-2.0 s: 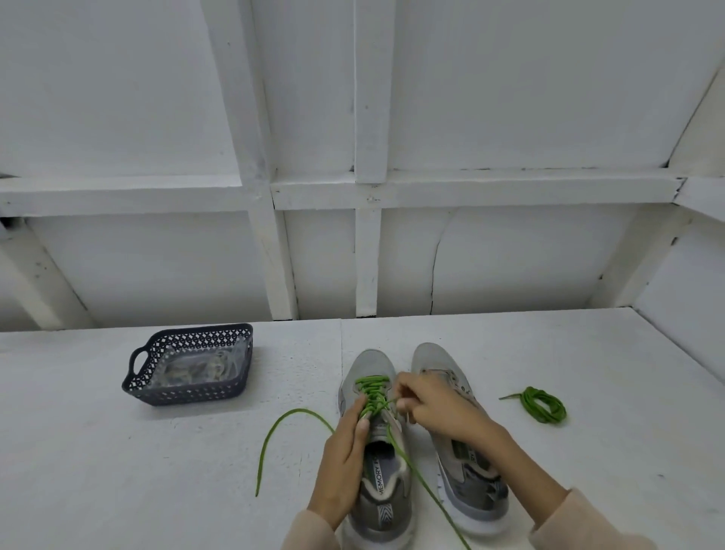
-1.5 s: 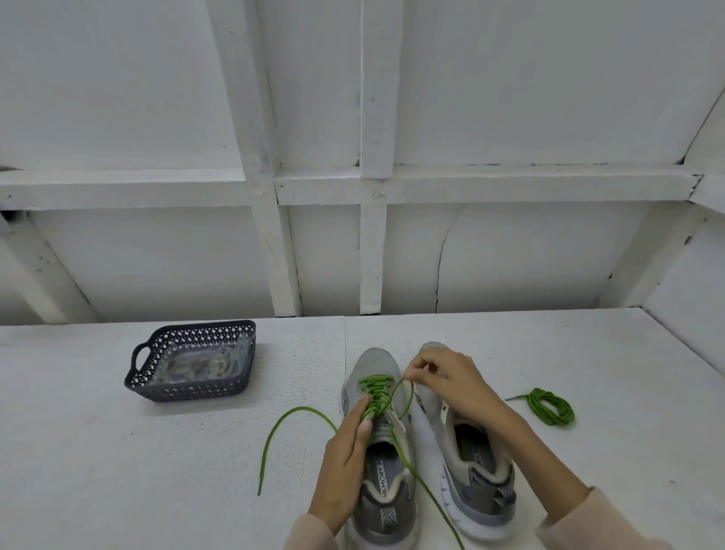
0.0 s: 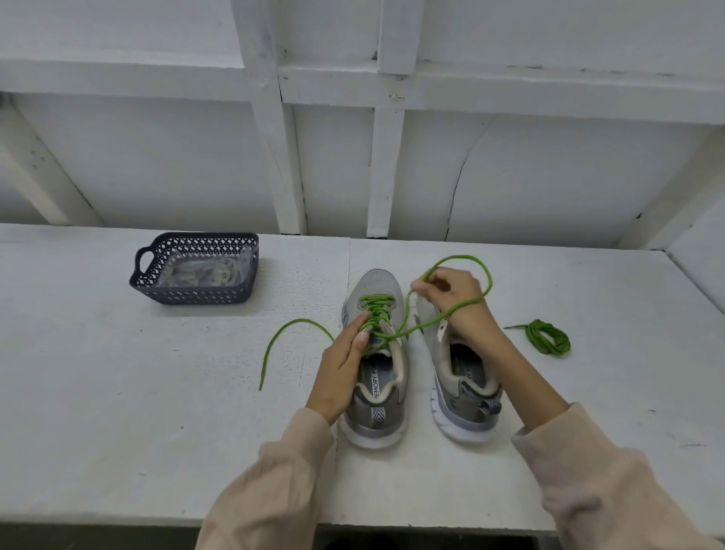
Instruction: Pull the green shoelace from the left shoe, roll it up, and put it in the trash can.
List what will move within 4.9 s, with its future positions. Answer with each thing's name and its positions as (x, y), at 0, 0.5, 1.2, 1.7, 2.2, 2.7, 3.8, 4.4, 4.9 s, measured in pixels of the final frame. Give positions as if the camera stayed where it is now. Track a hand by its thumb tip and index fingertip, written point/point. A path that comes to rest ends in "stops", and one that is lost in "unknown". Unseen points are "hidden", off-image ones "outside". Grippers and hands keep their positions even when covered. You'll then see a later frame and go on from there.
green shoelace: (391, 323) (390, 325) (367, 334) (372, 318) (372, 306) (372, 302) (367, 315) (374, 319) (358, 314)
left hand: (365, 331)/(372, 312) (364, 331)/(370, 312) (358, 333)/(366, 314) (359, 334)/(367, 318) (370, 339)/(365, 319) (368, 339)/(366, 323) stops
right hand: (407, 287)/(414, 292) (419, 323)/(441, 327) (362, 322)/(356, 321) (364, 300)/(365, 304) (356, 316)/(355, 312) (347, 315)/(346, 310) (338, 309)/(344, 313) (344, 316)/(360, 311) (344, 326)/(352, 320)

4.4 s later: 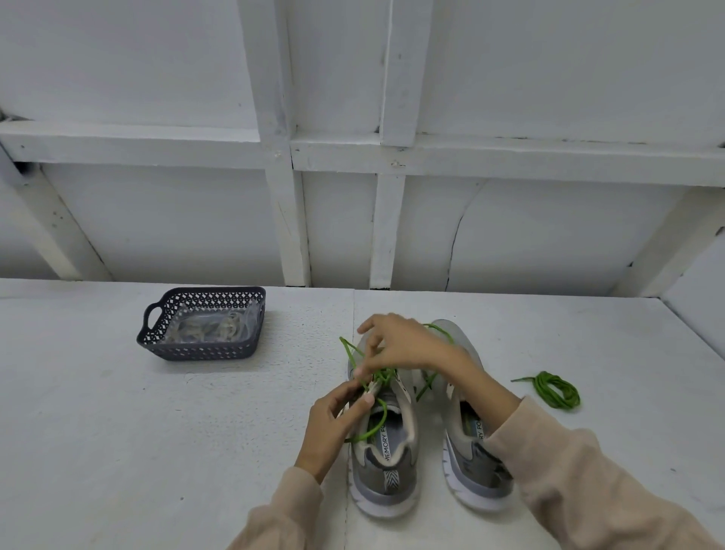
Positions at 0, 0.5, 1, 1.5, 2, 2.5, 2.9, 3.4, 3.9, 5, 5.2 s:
green shoelace: (383, 376) (366, 371) (381, 366) (381, 360) (382, 356) (381, 356) (382, 356) stops
right hand: (352, 373)/(368, 368) (352, 384)/(361, 377) (344, 351)/(360, 349) (340, 310)/(353, 322) (397, 379)/(396, 377) (393, 374)/(392, 376) (394, 373)/(393, 377) (393, 366)/(399, 372) (396, 364)/(402, 372) (403, 349)/(411, 356) (390, 373)/(402, 373)

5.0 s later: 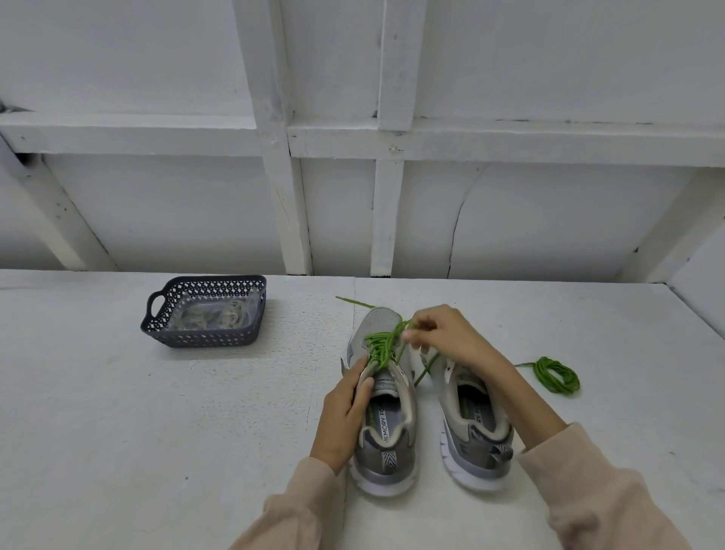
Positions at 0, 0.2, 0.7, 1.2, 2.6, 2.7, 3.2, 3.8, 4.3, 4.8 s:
green shoelace: (384, 344) (385, 344) (385, 344) (389, 345) (382, 346) (380, 359) (377, 354) (383, 348) (386, 354) (386, 354)
right hand: (401, 334)/(409, 341) (387, 358)/(401, 358) (391, 351)/(405, 358) (397, 321)/(407, 331) (380, 338)/(388, 335) (369, 347)/(368, 348) (385, 344)/(381, 347) (367, 332)/(366, 334) (362, 354)/(356, 354) (361, 354)/(363, 352)

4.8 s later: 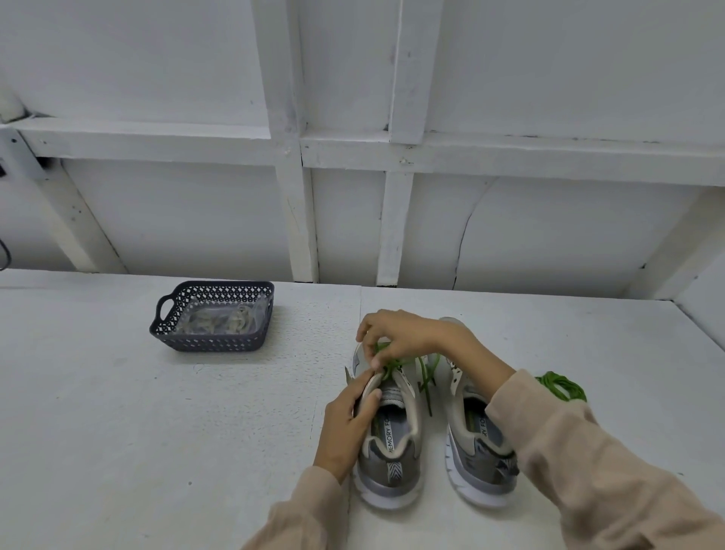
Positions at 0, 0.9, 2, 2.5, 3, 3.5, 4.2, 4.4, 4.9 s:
green shoelace: (392, 364) (388, 356) (387, 361) (386, 358) (388, 351) stops
right hand: (368, 363)/(370, 362) (354, 344)/(359, 338) (365, 371)/(393, 350) (354, 345)/(360, 344) (340, 295)/(349, 299) (406, 347)/(383, 348) (394, 357)/(403, 361) (396, 363)/(399, 365) (399, 367)/(404, 368)

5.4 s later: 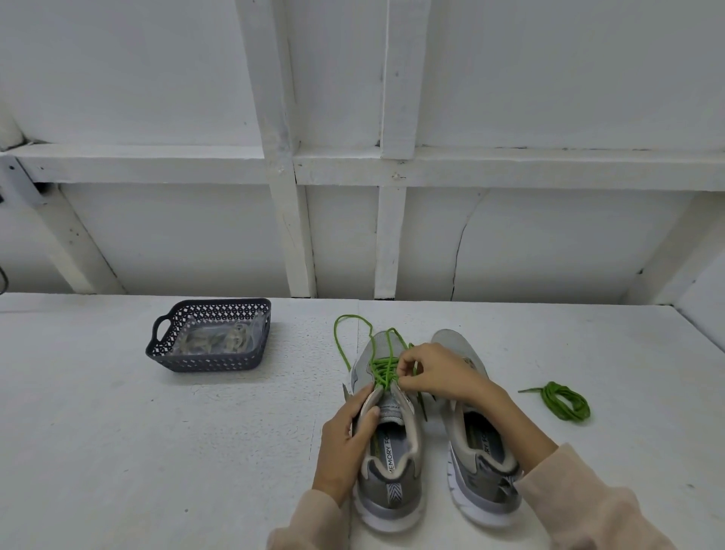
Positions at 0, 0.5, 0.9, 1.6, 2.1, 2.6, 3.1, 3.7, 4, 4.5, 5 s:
right hand: (400, 383)/(401, 383) (397, 372)/(403, 378) (402, 359)/(408, 366) (394, 372)/(406, 380) (403, 338)/(414, 351) (390, 380)/(407, 388) (394, 357)/(410, 370) (392, 370)/(407, 376) (406, 345)/(417, 361) (387, 372)/(415, 383) (405, 343)/(417, 359)

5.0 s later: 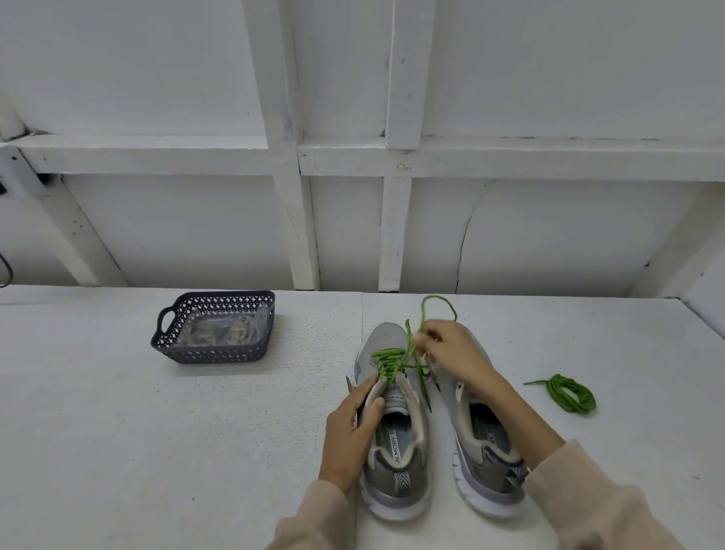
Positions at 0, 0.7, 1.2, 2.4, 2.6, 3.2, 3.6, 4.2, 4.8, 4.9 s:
left hand: (383, 399)/(382, 377) (376, 379)/(381, 380) (380, 360)/(373, 363) (365, 351)/(363, 363) (384, 367)/(373, 383) (386, 367)/(378, 385) (375, 362)/(372, 381) (375, 369)/(379, 372) (377, 362)/(376, 372) (358, 354)/(362, 358)
right hand: (410, 335)/(422, 350) (389, 396)/(401, 378) (395, 401)/(398, 378) stops

